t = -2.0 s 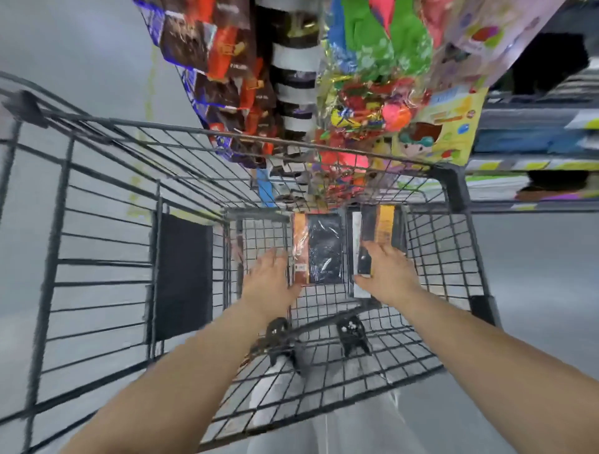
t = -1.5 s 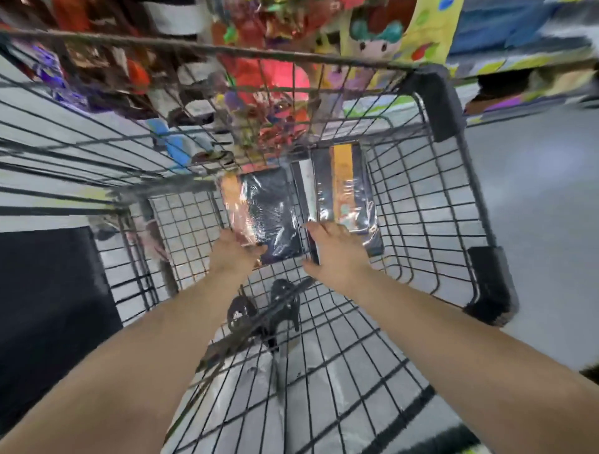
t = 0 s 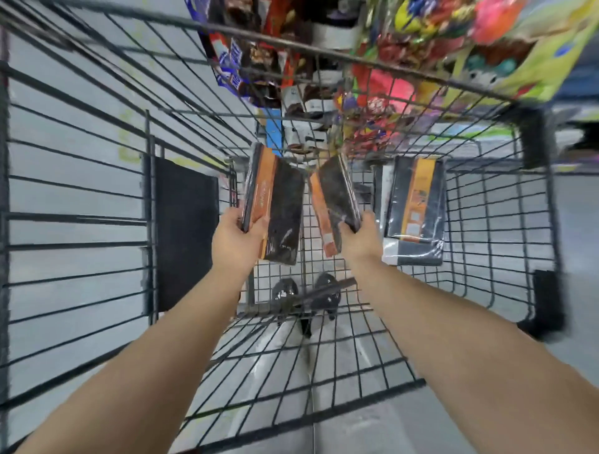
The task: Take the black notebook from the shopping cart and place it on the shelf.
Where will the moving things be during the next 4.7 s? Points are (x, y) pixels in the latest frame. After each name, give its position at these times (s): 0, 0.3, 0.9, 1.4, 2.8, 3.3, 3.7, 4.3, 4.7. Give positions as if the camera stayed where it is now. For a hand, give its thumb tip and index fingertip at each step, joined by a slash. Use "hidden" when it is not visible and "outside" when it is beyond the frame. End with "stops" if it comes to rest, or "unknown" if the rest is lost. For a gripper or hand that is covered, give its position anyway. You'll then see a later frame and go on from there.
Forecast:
black notebook with orange side band: (335, 203) (425, 222) outside outside outside outside outside hidden hidden
black notebook with orange side band: (275, 206) (307, 192) outside outside outside outside outside outside outside
left hand: (264, 213)/(254, 218) (285, 205)/(275, 210) outside outside outside outside outside outside outside
right hand: (345, 221)/(352, 221) (423, 232)/(433, 236) outside outside outside outside outside outside outside

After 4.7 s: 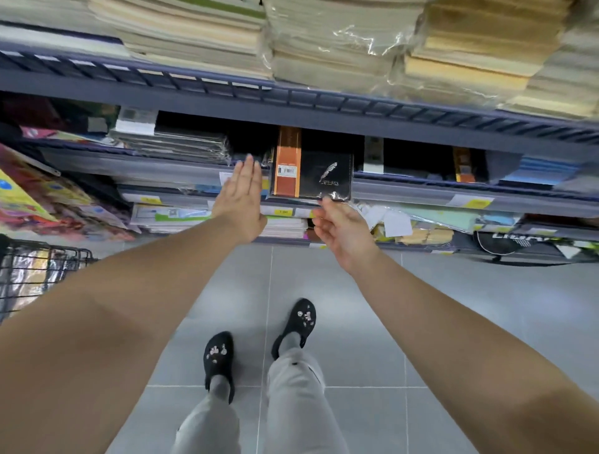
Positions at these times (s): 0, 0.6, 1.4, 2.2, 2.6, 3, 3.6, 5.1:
black notebook with orange side band: (313, 165) (307, 142) stops
small black notebook with yellow-orange band: (33, 271) (33, 271) (33, 271) (33, 271) (33, 271) (33, 271) (33, 271) outside
left hand: (261, 213)/(252, 161) (266, 214)/(253, 164) (43, 370)/outside outside outside outside outside outside
right hand: (323, 200)/(320, 206) (312, 172)/(310, 186) (165, 362)/(175, 277) outside outside outside outside outside

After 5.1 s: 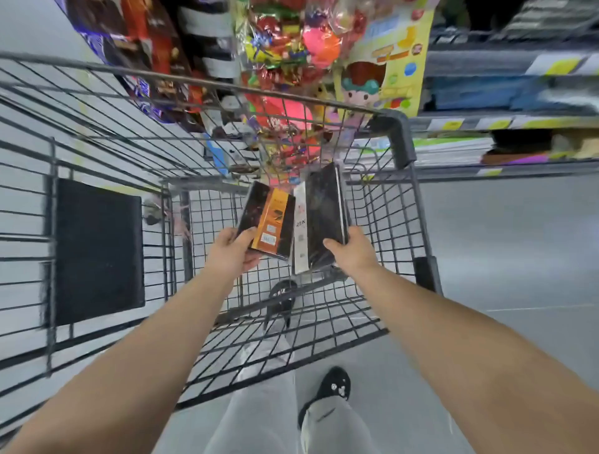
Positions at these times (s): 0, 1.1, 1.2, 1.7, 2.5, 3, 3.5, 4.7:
small black notebook with yellow-orange band: (269, 221) outside outside outside outside outside outside outside
black notebook with white band: (320, 219) outside outside outside outside outside outside outside
left hand: (254, 229)/(247, 233) outside outside outside outside outside outside outside
right hand: (324, 237)/(336, 236) outside outside outside outside outside outside outside

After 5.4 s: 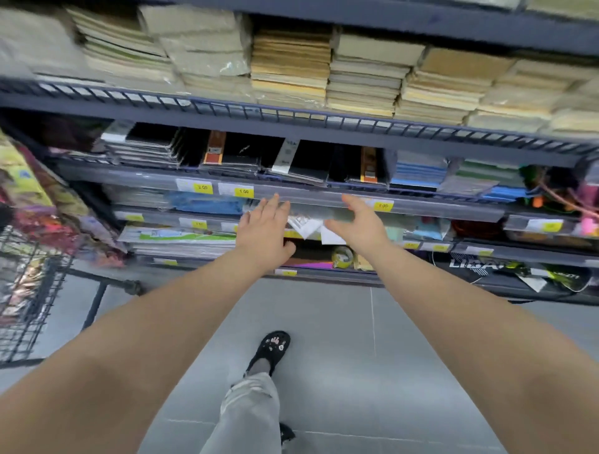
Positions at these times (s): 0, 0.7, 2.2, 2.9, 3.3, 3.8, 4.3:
small black notebook with yellow-orange band: (21, 287) (21, 287) (21, 287) (21, 287) (26, 282) outside outside
left hand: (290, 240)/(285, 197) outside outside outside (5, 307)/outside outside outside
right hand: (325, 219)/(342, 195) (135, 326)/(111, 265) outside outside outside/(19, 277) outside/(38, 302) outside/(33, 307)

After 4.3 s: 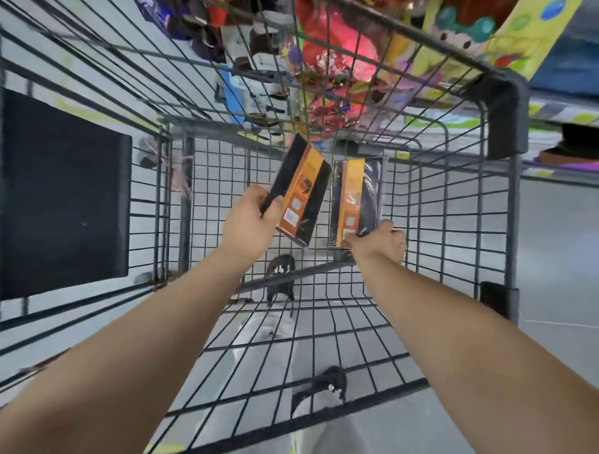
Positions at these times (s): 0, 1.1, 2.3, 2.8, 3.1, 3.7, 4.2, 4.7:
small black notebook with yellow-orange band: (299, 190) outside outside outside outside outside outside outside
small black notebook with yellow-orange band: (357, 200) outside outside outside outside outside outside hidden
right hand: (348, 233)/(380, 229) outside outside outside outside outside outside outside

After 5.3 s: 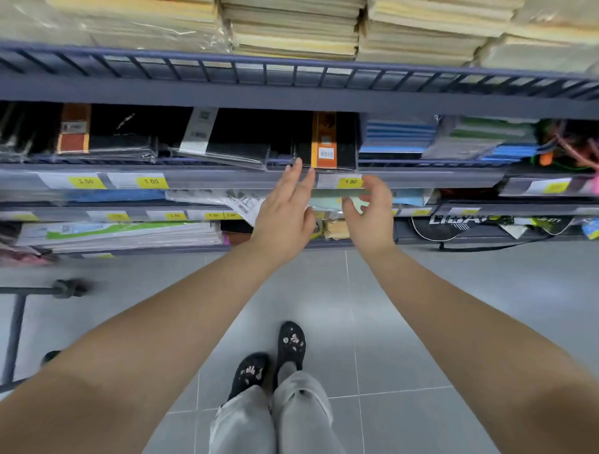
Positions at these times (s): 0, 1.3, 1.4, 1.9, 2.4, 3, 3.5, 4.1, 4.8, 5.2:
left hand: (308, 207)/(308, 167) (316, 177)/(302, 142) (312, 171)/(299, 141) (307, 176)/(307, 160) (311, 174)/(311, 159) (308, 175)/(308, 135) (313, 175)/(306, 136) (209, 195)/(199, 146) (213, 185)/(191, 139) (166, 215)/(139, 168)
right hand: (345, 198)/(360, 178) (349, 178)/(350, 148) (350, 173)/(351, 145) (355, 179)/(354, 148) (357, 185)/(354, 154) (356, 177)/(357, 148) (361, 180)/(362, 148) (260, 210)/(255, 162) (263, 185)/(276, 145) (209, 207)/(206, 158)

